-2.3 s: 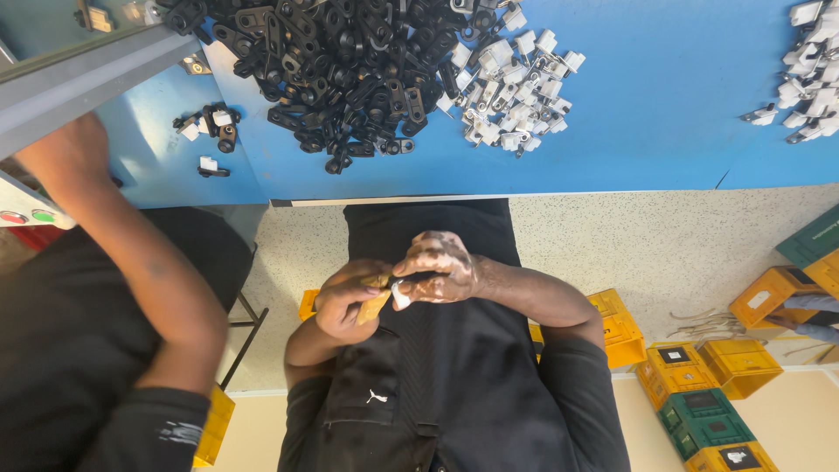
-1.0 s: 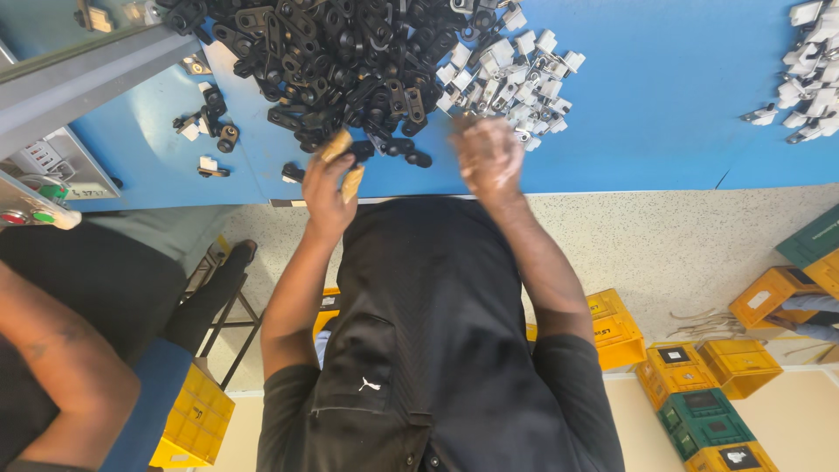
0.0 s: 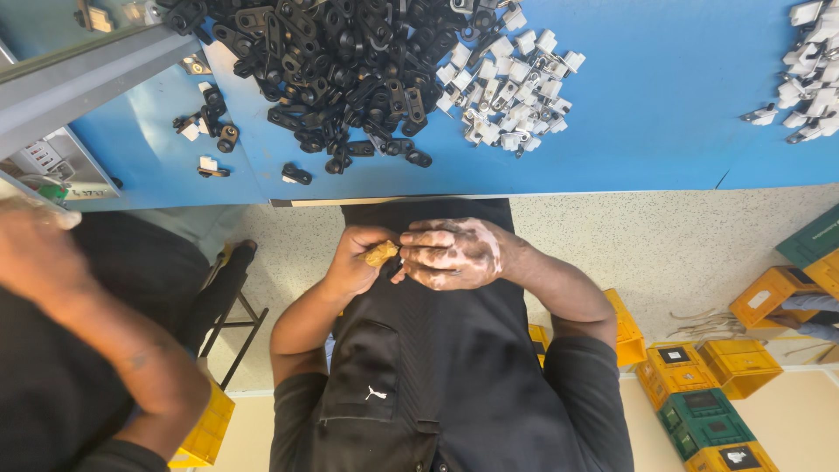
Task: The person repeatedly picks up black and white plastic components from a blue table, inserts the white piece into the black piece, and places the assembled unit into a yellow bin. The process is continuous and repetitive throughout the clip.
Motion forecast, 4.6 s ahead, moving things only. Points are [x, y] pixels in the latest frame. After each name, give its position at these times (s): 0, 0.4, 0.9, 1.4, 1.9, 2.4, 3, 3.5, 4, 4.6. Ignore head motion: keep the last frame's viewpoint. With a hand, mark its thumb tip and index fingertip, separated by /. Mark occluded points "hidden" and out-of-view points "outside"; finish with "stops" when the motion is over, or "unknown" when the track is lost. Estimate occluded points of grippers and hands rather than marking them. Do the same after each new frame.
black plastic link: [392, 264] [391, 253] [398, 252] [396, 264] [407, 272] [415, 272] [423, 283] [425, 285] [393, 225] [169, 150]
white-capped metal clip: [452, 150] [405, 257] [410, 266] [411, 272] [406, 279] [429, 270] [431, 294] [432, 297] [401, 231] [171, 143]
white-capped metal clip: hidden hidden hidden hidden hidden hidden hidden hidden [530, 143] [515, 154]
left hand: [397, 250]/[402, 247] [399, 256]/[395, 253] [400, 267]/[388, 237] [395, 273]/[381, 256] [396, 287]/[385, 276] [418, 288]/[404, 273] [420, 295]/[416, 270] [416, 298]/[417, 271] [378, 230]/[381, 216] [415, 173]/[428, 153]
right hand: [417, 276]/[416, 269] [409, 254]/[446, 258] [407, 250]/[420, 257] [407, 272]/[420, 261] [409, 282]/[423, 274] [431, 268]/[453, 281] [425, 294]/[452, 296] [419, 307]/[455, 298] [417, 248]/[428, 226] [503, 147]/[540, 143]

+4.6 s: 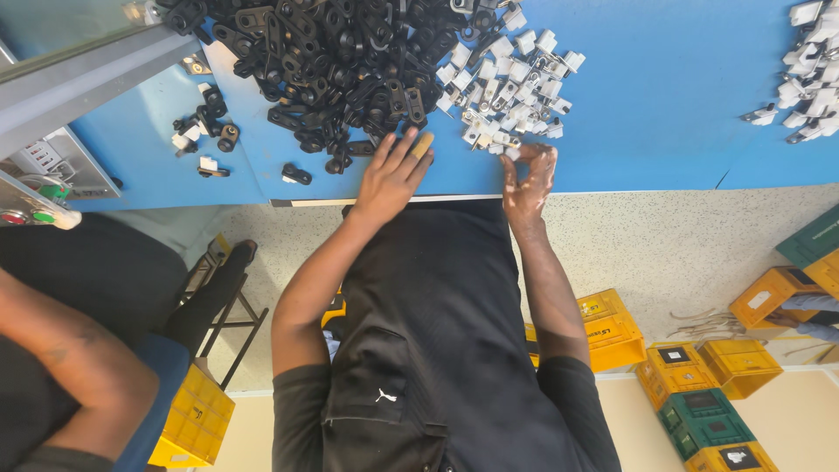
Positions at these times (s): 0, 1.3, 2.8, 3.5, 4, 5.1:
black plastic link: [417, 157] [397, 270] [410, 281] [410, 290] [401, 292] [392, 282]
white-capped metal clip: [514, 153] hidden [423, 283] [425, 295] hidden [404, 291]
left hand: [414, 173]/[427, 153] [400, 261]/[406, 252] [400, 294]/[383, 278] [403, 307]/[387, 281] [409, 309]/[388, 283] [388, 291]/[382, 270]
right hand: [502, 147]/[539, 142] [419, 278]/[424, 276] [411, 295]/[418, 290] [407, 299]/[420, 299] [410, 298]/[414, 288] [397, 296]/[411, 282]

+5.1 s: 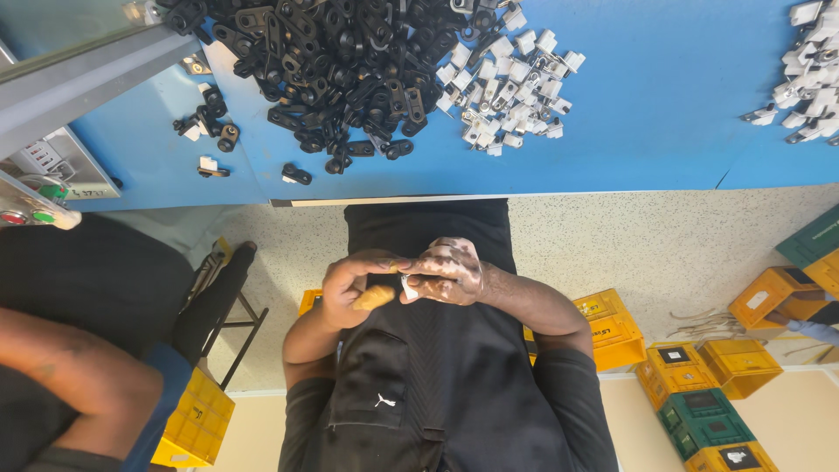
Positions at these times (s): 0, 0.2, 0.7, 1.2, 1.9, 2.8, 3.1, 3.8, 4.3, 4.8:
black plastic link: [397, 279] [400, 284] [299, 175] [224, 156] stops
white-capped metal clip: [409, 288] [408, 294] [308, 182] [224, 151] stops
black plastic link: [397, 149] [397, 149] [397, 149] [397, 149] [417, 168] [424, 269] [416, 281] [404, 269] [403, 270] [385, 270]
white-capped metal clip: [494, 148] [494, 148] [494, 148] [495, 147] [465, 218] [434, 262] [428, 272] [419, 274] [423, 274] [405, 283]
left hand: [392, 290]/[386, 268] [395, 292]/[385, 279] [293, 195]/[283, 188] [384, 174]/[399, 158] [413, 186]/[420, 163] [412, 267]/[423, 250] [415, 272]/[423, 257] [407, 286]/[397, 256] [389, 286]/[379, 267] [385, 289]/[377, 260]
right hand: [401, 295]/[415, 281] [400, 296]/[413, 284] [417, 219]/[421, 197] [485, 150]/[498, 145] [465, 228]/[465, 207] [436, 267]/[449, 272] [437, 279]/[443, 282] [421, 272]/[418, 256] [406, 288]/[416, 271] [397, 278]/[412, 274]

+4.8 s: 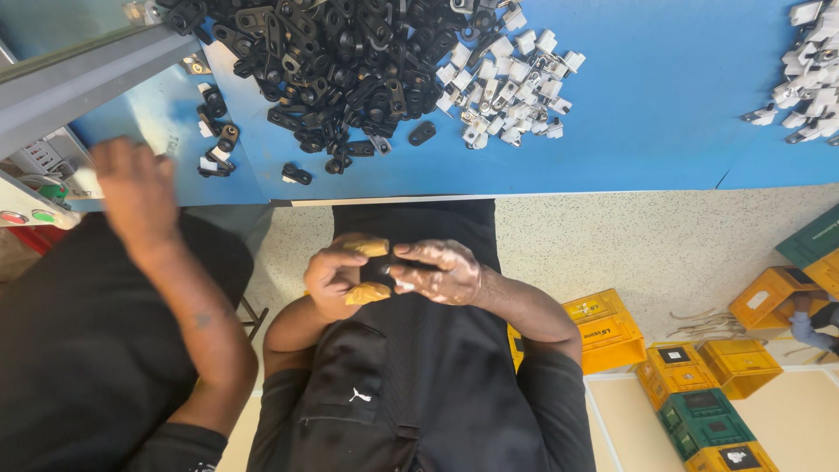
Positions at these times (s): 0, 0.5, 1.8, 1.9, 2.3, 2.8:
black plastic link: [220, 156] [220, 156] [220, 156] [220, 156] [218, 145] [202, 138]
black plastic link: [380, 270] [401, 278] [227, 173] [195, 149] [190, 143] [177, 132]
white-capped metal clip: [400, 283] [409, 282] [239, 173] [204, 146] [193, 148] [177, 142]
white-capped metal clip: [478, 139] [478, 139] [478, 139] [479, 140] [472, 175] [437, 239]
left hand: [381, 289]/[373, 261] [407, 283]/[391, 271] [235, 180]/[222, 176] [222, 172]/[202, 165] [254, 139]/[237, 137] [287, 124]/[267, 109]
right hand: [393, 278]/[408, 274] [403, 279]/[430, 289] [458, 177]/[451, 164] [476, 151]/[476, 142] [476, 179]/[469, 177] [439, 247]/[432, 237]

